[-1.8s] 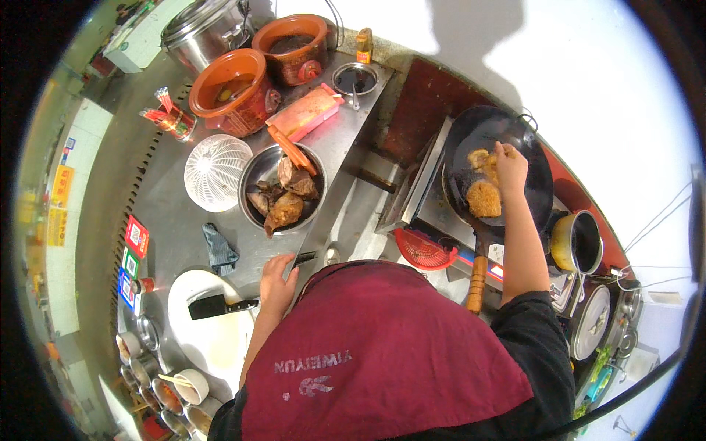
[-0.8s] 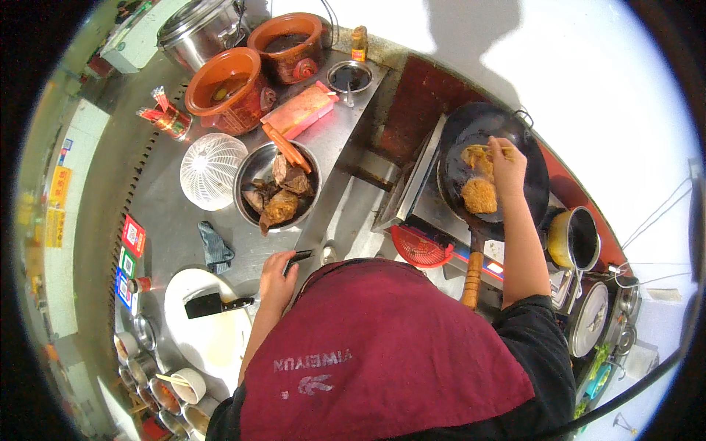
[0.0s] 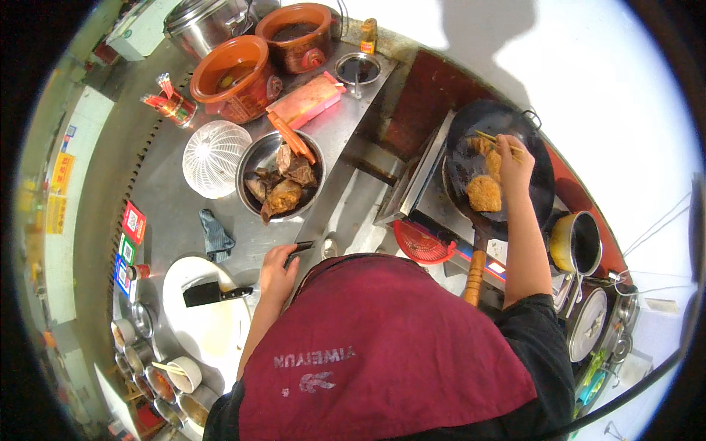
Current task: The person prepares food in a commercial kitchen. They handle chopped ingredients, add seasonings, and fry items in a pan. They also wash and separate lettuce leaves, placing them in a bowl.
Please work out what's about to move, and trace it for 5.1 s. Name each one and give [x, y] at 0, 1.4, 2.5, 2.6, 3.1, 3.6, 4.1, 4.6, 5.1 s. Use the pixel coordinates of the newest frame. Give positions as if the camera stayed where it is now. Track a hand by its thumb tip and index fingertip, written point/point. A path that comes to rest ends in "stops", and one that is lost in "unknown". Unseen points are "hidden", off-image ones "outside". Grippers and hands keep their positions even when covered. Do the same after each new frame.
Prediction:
wooden chopsticks: [495, 140] [509, 125] [529, 183] [530, 183] [533, 141] [495, 122] [534, 146] [529, 218] [513, 208]
breaded cutlet: [493, 164] [493, 164] [493, 164] [500, 164] [501, 140] [495, 149] [503, 163] stops
small fried piece: [479, 144] [505, 157] stops
left hand: [297, 260]/[294, 247] [291, 266]/[289, 253] [297, 259]/[295, 246] [297, 259]/[295, 246] [298, 256]/[297, 243] [292, 265]/[289, 253] [292, 258]/[291, 245] [299, 244]/[299, 231] [297, 247]/[298, 234]
right hand: [503, 138]/[501, 139] [508, 119]/[509, 122] [537, 171]/[531, 174] [538, 170]/[532, 175] [547, 134]/[538, 137] [498, 109]/[498, 115] [536, 140]/[534, 144] [535, 207]/[530, 207] [519, 196]/[515, 200]

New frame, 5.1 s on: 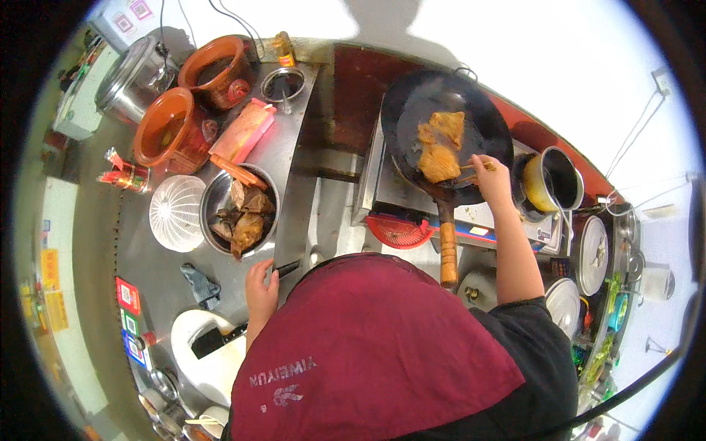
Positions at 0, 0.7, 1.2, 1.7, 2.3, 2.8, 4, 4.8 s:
wooden chopsticks: [472, 169] [444, 114] [485, 162] [475, 135] [460, 104] [473, 108] [470, 145] [462, 150]
breaded cutlet: [448, 127] [429, 114] [449, 125] stops
breaded cutlet: [438, 163] [438, 163] [438, 163] [438, 155] [436, 135] [442, 157] [431, 152] [432, 151]
left hand: [275, 273]/[272, 261] [278, 281]/[273, 270] [281, 278]/[276, 267] [282, 278]/[278, 268] [279, 288]/[275, 277] [280, 284]/[275, 273] stops
right hand: [474, 155]/[472, 159] [442, 104]/[439, 109] [489, 148]/[482, 149] [478, 118]/[473, 130] [453, 94]/[454, 99] [464, 105]/[469, 108] [476, 133]/[472, 138] [455, 144]/[457, 149]

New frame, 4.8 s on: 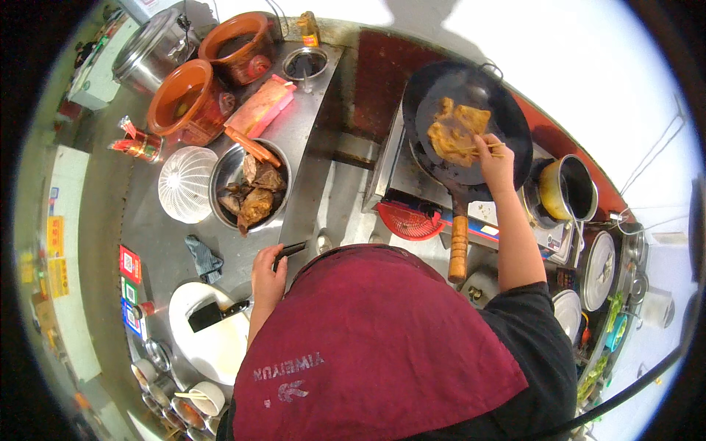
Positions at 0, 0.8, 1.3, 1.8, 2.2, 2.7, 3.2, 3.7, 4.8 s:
wooden chopsticks: [482, 146] [503, 131] [500, 122] [494, 116] [385, 93] [241, 188] [250, 191] [250, 191] hidden
black phone: [289, 250] [288, 251] [290, 251] [283, 253] [280, 262] [259, 281] [285, 253] hidden hidden
left hand: [284, 260]/[280, 248] [283, 261]/[280, 250] [282, 264]/[279, 253] [285, 261]/[281, 249] [286, 264]/[281, 250] [269, 282]/[263, 269] [318, 268]/[320, 268] [431, 316]/[425, 316] [437, 287]/[433, 289]
right hand: [475, 139]/[476, 144] [504, 123]/[506, 127] [501, 112]/[500, 116] [497, 110]/[495, 113] [382, 91]/[383, 90] [252, 193]/[241, 188] [389, 271]/[391, 266] [456, 368]/[456, 362] [482, 387]/[482, 384]

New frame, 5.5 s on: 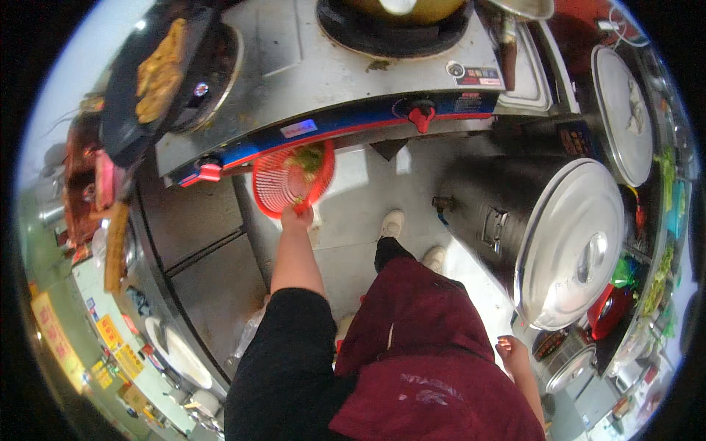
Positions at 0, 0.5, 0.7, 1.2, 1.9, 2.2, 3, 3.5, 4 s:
red plastic colander: [292, 174] [422, 328] [594, 390] [648, 375] [673, 306] [683, 284] hidden hidden [679, 137]
bunch of lettuce leaves: [306, 161] [426, 256] [602, 284] [646, 296] [664, 307] [671, 274] [678, 208] stops
left hand: [292, 202]/[296, 201] [373, 338]/[362, 319] [485, 373]/[484, 352] [597, 356]/[604, 343] [641, 294]/[642, 283] [655, 274]/[656, 263] unknown
right hand: [496, 348]/[500, 340] [536, 342]/[541, 329] [602, 371]/[617, 364] [633, 322]/[655, 312] [666, 318]/[672, 303] [676, 288]/[679, 274] [685, 230]/[681, 228] [678, 245]/[674, 240] [676, 249]/[671, 245]

